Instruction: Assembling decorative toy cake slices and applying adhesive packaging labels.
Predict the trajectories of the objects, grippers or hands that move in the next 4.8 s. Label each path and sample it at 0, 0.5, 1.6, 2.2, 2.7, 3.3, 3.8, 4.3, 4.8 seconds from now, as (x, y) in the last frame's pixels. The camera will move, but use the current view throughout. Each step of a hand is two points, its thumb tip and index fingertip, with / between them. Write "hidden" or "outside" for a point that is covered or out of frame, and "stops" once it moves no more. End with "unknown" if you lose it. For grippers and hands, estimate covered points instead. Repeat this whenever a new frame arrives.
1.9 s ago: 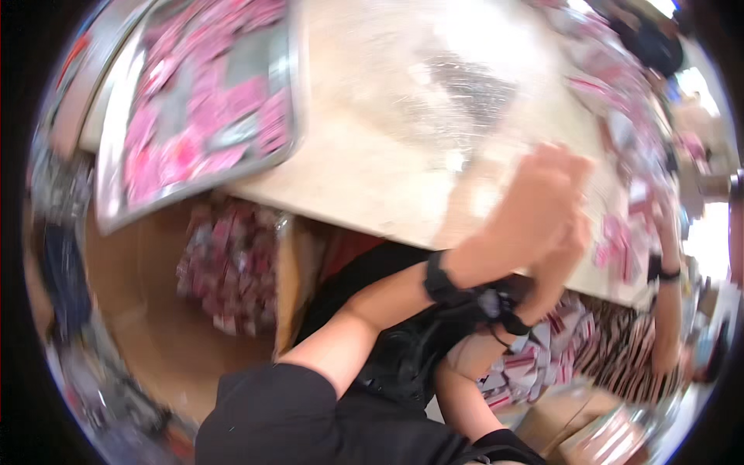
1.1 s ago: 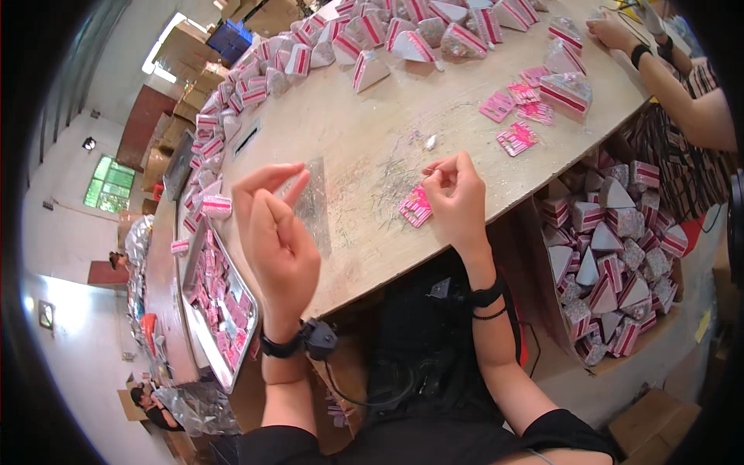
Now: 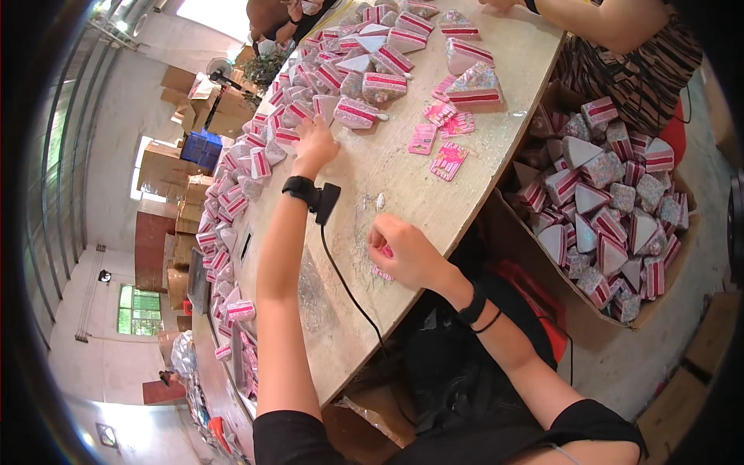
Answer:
sprinkled toy cake slice: (473, 87) (480, 84) (367, 267) (368, 273) (349, 283) (351, 275) (365, 281) (361, 275) (356, 280)
pink packaging label: (380, 271) (380, 271) (380, 271) (380, 271) (380, 271) (380, 271) (389, 244) (404, 255) (390, 283)
left hand: (333, 144)/(319, 122) (484, 101)/(473, 65) (383, 281)/(341, 266) (382, 289)/(345, 280) (376, 290)/(344, 286) (382, 287)/(345, 281) (393, 297)/(358, 291) (391, 294)/(349, 287) (392, 306)/(358, 297)
right hand: (375, 246)/(380, 242) (374, 233)/(383, 228) (381, 243)/(386, 238) (386, 241)/(386, 235) (392, 229)/(388, 225) (412, 210)/(412, 202) (423, 221)/(422, 216) (435, 205)/(439, 200) (384, 290)/(379, 286)

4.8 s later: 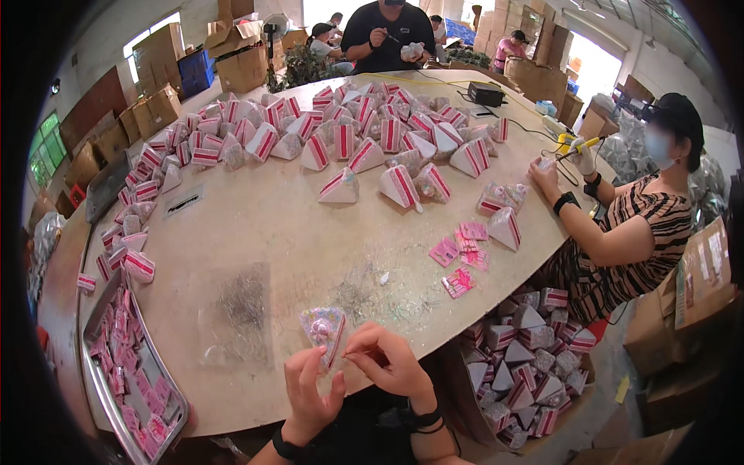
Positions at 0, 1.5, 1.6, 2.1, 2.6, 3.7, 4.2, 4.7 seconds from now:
sprinkled toy cake slice: (324, 332) (321, 324) (321, 324) (321, 324) (321, 324) (328, 321) (336, 347) (329, 355)
pink packaging label: (374, 355) (384, 351) (389, 352) (390, 362) (377, 369) (380, 362) (370, 353) (365, 357)
left hand: (341, 372)/(319, 350) (349, 362)/(346, 347) (351, 364)/(349, 354) (355, 369)/(351, 364) (346, 365)/(337, 364) (334, 337)/(323, 316) (339, 355)/(332, 344) (330, 364)/(322, 358)
right hand: (350, 356)/(351, 350) (366, 353)/(362, 346) (369, 355)/(364, 349) (373, 364)/(366, 358) (357, 363)/(351, 355) (377, 346)/(374, 343) (351, 348)/(348, 341) (344, 355)/(341, 349)

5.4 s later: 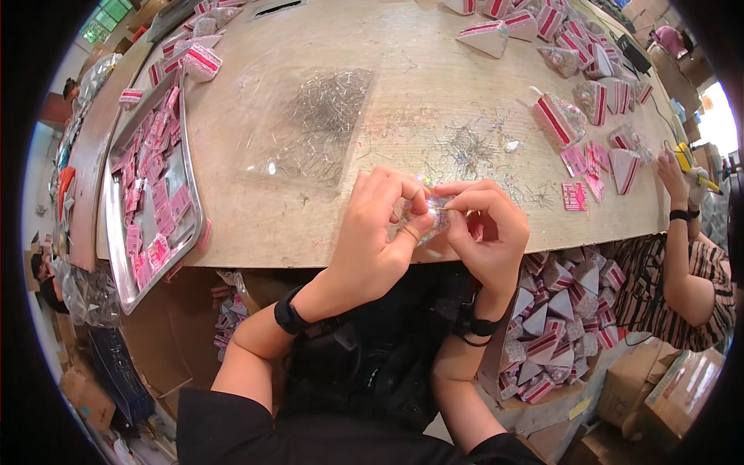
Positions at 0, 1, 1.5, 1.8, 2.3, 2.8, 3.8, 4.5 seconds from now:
sprinkled toy cake slice: (425, 214) (427, 212) (427, 207) (436, 194) (419, 205) (418, 207) (424, 210) (429, 210)
left hand: (424, 216)/(418, 209) (427, 214)/(419, 201) (438, 219)/(422, 188) (437, 226)/(422, 173) (434, 239)/(433, 210) (433, 240)/(439, 215) (435, 246)/(443, 227) (434, 237)/(441, 227)
right hand: (447, 209)/(451, 205) (454, 213)/(457, 208) (460, 211)/(464, 205) (481, 217)/(486, 209) (463, 221)/(473, 212) (464, 221)/(472, 213) (470, 229)/(477, 220) (468, 224)/(477, 221)

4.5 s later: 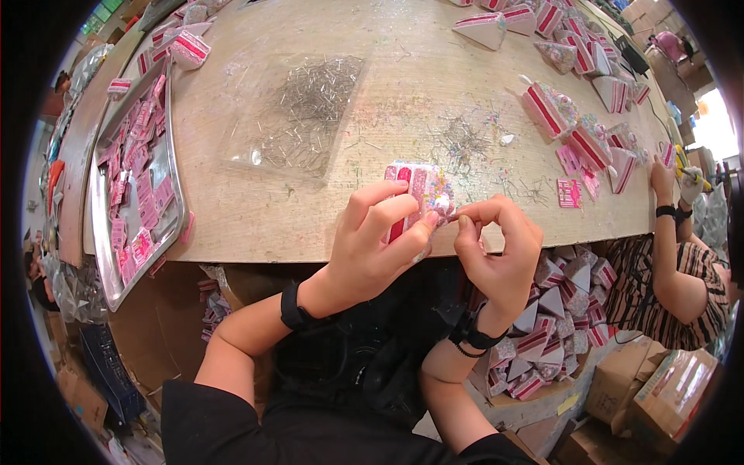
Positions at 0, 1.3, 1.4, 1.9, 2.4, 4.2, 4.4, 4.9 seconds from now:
sprinkled toy cake slice: (549, 109) (549, 109) (549, 109) (549, 109) (549, 109) (549, 109) (549, 109) (447, 228)
small white plastic tip: (524, 79) (524, 79) (524, 79) (524, 79) (524, 79) (524, 79) (524, 79) (388, 196)
left hand: (423, 231)/(431, 221) (422, 219)/(422, 226) (421, 217)/(425, 226) (420, 225)/(428, 216) (424, 227)/(430, 206) (417, 238)/(418, 221) (427, 235)/(428, 219) (417, 221)/(396, 183)
right hand: (459, 218)/(469, 215) (453, 210)/(463, 210) (455, 208)/(465, 207) (455, 206)/(462, 201) (441, 205)/(454, 203) (482, 166)/(505, 136) (551, 109)/(573, 97) (432, 240)/(456, 190)

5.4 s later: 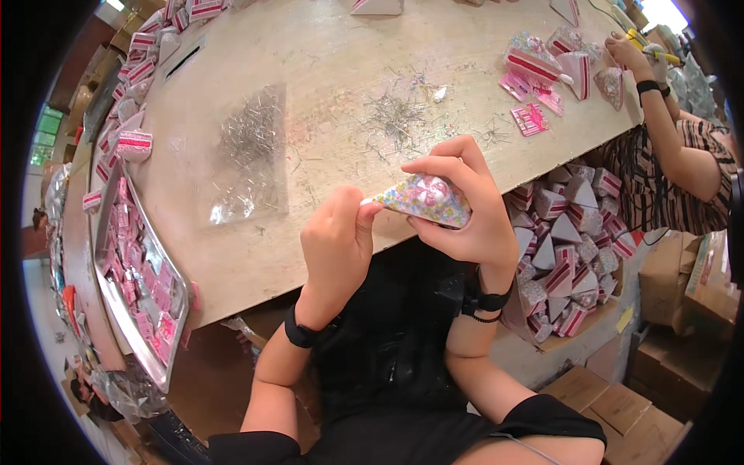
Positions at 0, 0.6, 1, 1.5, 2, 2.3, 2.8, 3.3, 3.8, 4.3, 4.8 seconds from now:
sprinkled toy cake slice: (427, 200) (361, 198) (377, 193) (364, 165) (363, 168) (373, 161) (350, 164) stops
small white plastic tip: (367, 202) (334, 182) (312, 169) stops
pink packaging label: (529, 120) (529, 120) (529, 120) (529, 120) (529, 120) (529, 120) (529, 120) (529, 120) (513, 126) (492, 149) (494, 151)
left hand: (378, 198)/(358, 210) (323, 174)/(324, 184) (309, 178)/(275, 144) (361, 184)/(335, 158) (361, 186)/(336, 158) (369, 193)/(356, 164) (442, 235)/(452, 204) (452, 222)/(453, 175) (418, 221)/(440, 190) (394, 232)/(408, 219) (387, 253)/(407, 244)
right hand: (417, 216)/(410, 169) (362, 191)/(372, 154) (364, 220)/(385, 125) (474, 225)/(472, 163) (479, 212)/(460, 185) (467, 212)/(456, 193) (461, 202)/(463, 195) (464, 208)/(469, 199) (500, 148)/(517, 126) (501, 146)/(530, 124) (506, 141)/(511, 140)

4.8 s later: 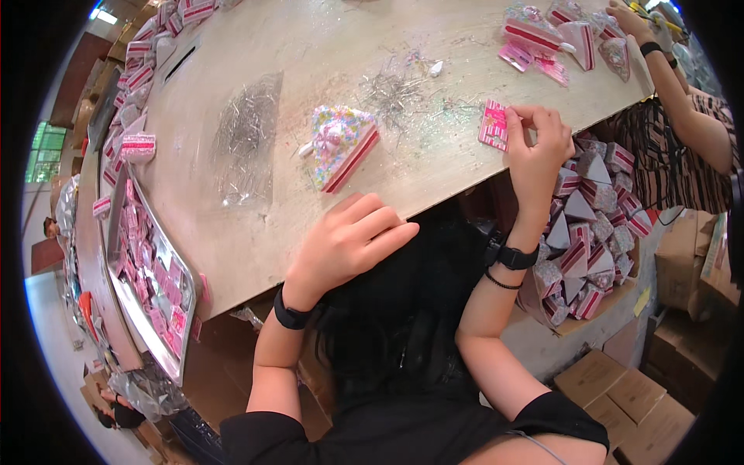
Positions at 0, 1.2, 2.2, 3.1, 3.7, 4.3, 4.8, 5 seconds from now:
pink packaging label: (496, 126) (398, 186) (377, 199) (401, 221) (378, 202) (394, 201) (391, 203) (378, 200)
left hand: (390, 236)/(410, 226) (379, 230)/(379, 229) (354, 202)/(331, 214) (392, 222)/(396, 198) (384, 223)/(364, 217) (394, 236)/(400, 221) (393, 232)/(387, 211) (385, 235)/(360, 225)
right hand: (508, 115)/(514, 113) (375, 195)/(379, 184) (376, 212)/(365, 188) (409, 223)/(400, 224) (393, 218)/(385, 216) (416, 221)/(404, 222) (397, 226)/(396, 221) (376, 230)/(377, 223)

